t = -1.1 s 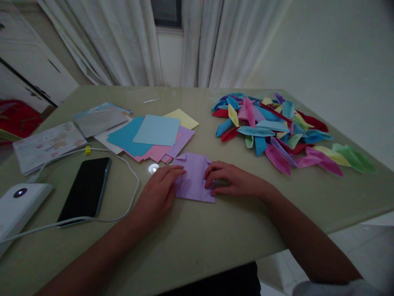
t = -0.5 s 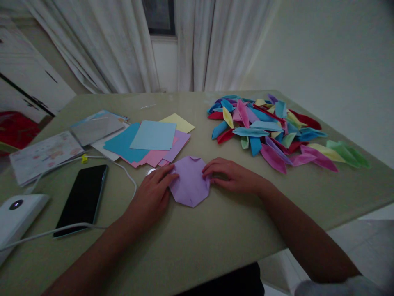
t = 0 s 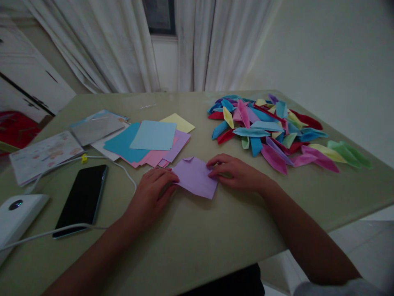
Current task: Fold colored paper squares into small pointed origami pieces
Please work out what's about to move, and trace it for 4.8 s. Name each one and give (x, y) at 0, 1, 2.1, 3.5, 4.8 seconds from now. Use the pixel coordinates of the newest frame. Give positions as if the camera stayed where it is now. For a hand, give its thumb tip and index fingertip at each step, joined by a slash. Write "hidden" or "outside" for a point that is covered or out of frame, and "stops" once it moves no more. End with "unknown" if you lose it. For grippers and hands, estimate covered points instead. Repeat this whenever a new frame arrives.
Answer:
purple folded origami paper: (195, 178) (191, 180) (191, 180) (196, 187) (193, 184)
left hand: (175, 184)/(179, 182) (175, 180)/(175, 175) (170, 178)/(172, 175) (189, 194)/(187, 198) (194, 198)/(190, 198)
right hand: (216, 177)/(208, 180) (202, 177)/(202, 172) (205, 174)/(202, 170) (207, 171)/(207, 169) (213, 161)/(208, 175)

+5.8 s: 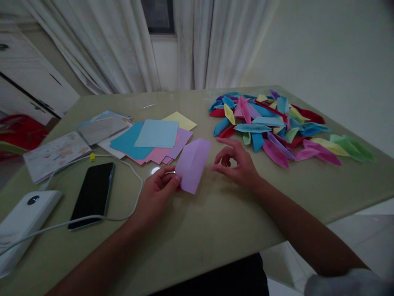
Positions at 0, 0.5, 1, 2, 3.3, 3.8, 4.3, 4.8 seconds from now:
purple folded origami paper: (193, 165) (184, 155) (187, 157) (181, 158) (195, 199) stops
left hand: (184, 174)/(180, 170) (181, 172)/(174, 164) (191, 187)/(183, 166) (189, 182)/(186, 172) (188, 180)/(187, 180) (187, 180)/(186, 180) (188, 181)/(188, 174) (185, 177)/(184, 176)
right hand: (208, 170)/(212, 143) (190, 179)/(185, 181) (190, 177)/(194, 177) (187, 184)/(199, 172) (188, 178)/(195, 177) (191, 171)/(197, 182) (189, 175)/(198, 185) (192, 177)/(195, 176)

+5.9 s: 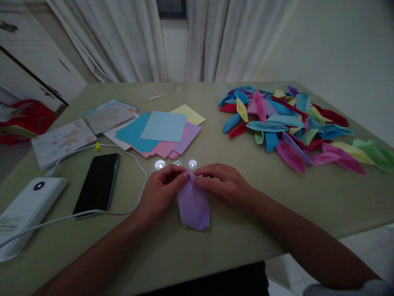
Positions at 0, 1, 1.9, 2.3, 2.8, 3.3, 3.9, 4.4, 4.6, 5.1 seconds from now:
purple folded origami paper: (193, 204) (193, 206) (193, 207) (192, 210) (192, 211) (193, 210) (197, 216) (191, 214) (190, 215) (198, 159)
left hand: (192, 173)/(188, 174) (196, 178)/(193, 174) (196, 177)/(192, 176) (195, 176)/(191, 176) (196, 179)/(191, 178) (197, 181)/(193, 180) (198, 180)/(194, 186) (201, 185)/(195, 189) (197, 178)/(194, 186) (193, 173)/(187, 165)
right hand: (202, 184)/(194, 183) (198, 187)/(195, 189) (194, 186)/(200, 183) (198, 185)/(201, 185) (197, 187)/(202, 187) (196, 188)/(201, 187) (197, 192)/(203, 194) (196, 192)/(207, 202) (197, 192)/(208, 206) (211, 154)/(209, 153)

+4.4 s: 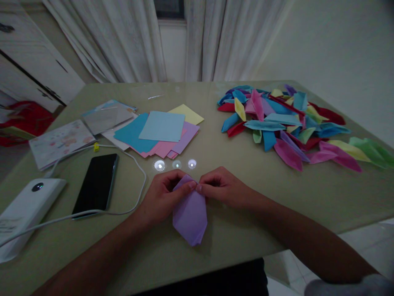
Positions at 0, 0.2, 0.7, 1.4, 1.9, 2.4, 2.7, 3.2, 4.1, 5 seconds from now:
purple folded origami paper: (190, 213) (189, 214) (196, 159) (197, 162) (201, 164) (198, 167) (199, 177) (207, 188) (202, 186) (203, 191)
left hand: (199, 184)/(194, 188) (195, 177)/(192, 185) (191, 172)/(185, 165) (181, 169)/(185, 161) (193, 186)/(186, 167) (190, 182)/(191, 180) (194, 193)/(191, 189) (188, 181)/(185, 177) (191, 179)/(185, 163) (192, 177)/(190, 172)
right hand: (194, 191)/(206, 201) (196, 191)/(206, 204) (209, 153)/(207, 152) (211, 151)/(211, 146) (213, 150)/(216, 146) (208, 157)/(209, 152) (204, 177)/(201, 168) (208, 180)/(209, 178) (199, 191)/(202, 186) (200, 176)/(201, 168)

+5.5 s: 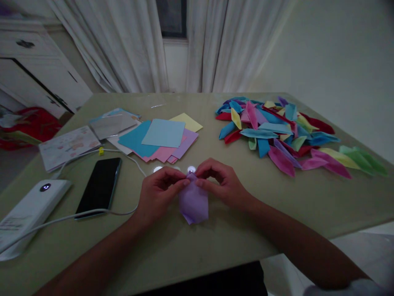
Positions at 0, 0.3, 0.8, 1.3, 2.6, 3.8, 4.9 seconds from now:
purple folded origami paper: (195, 201) (197, 206) (198, 206) (201, 212) (192, 175) (196, 188) (205, 207)
left hand: (191, 181)/(185, 178) (193, 181)/(194, 178) (194, 184)/(192, 185) (195, 184)/(195, 187) (182, 177)/(190, 166) (190, 195)/(193, 193) (187, 196)/(185, 191)
right hand: (195, 184)/(197, 178) (195, 182)/(197, 180) (197, 180)/(198, 179) (195, 178)/(195, 177) (197, 181)/(188, 163) (202, 189)/(205, 188) (201, 189)/(200, 189)

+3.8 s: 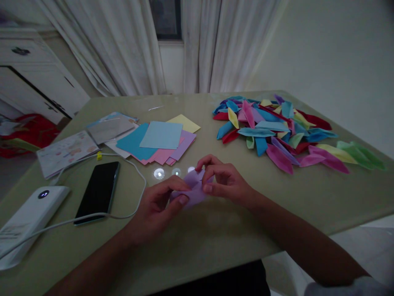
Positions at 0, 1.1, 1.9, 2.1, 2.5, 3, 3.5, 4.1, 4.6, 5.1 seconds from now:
purple folded origami paper: (193, 189) (203, 207) (202, 209) (202, 211) (200, 203) (200, 210) (200, 208) (189, 171) (188, 162) (209, 208)
left hand: (188, 196)/(191, 194) (185, 197)/(183, 192) (191, 190)/(193, 191) (189, 182)/(188, 187) (186, 179)/(185, 183) (191, 184)/(190, 186) (189, 181)/(189, 182) (173, 165)/(168, 168) (175, 165)/(168, 158) (188, 224)/(185, 206)
right hand: (200, 189)/(203, 188) (198, 190)/(198, 190) (191, 195)/(201, 187) (192, 191)/(193, 181) (197, 176)/(196, 176) (194, 185)/(194, 181) (191, 187)/(194, 180) (199, 171)/(201, 160) (201, 161)/(208, 153) (229, 212)/(234, 196)

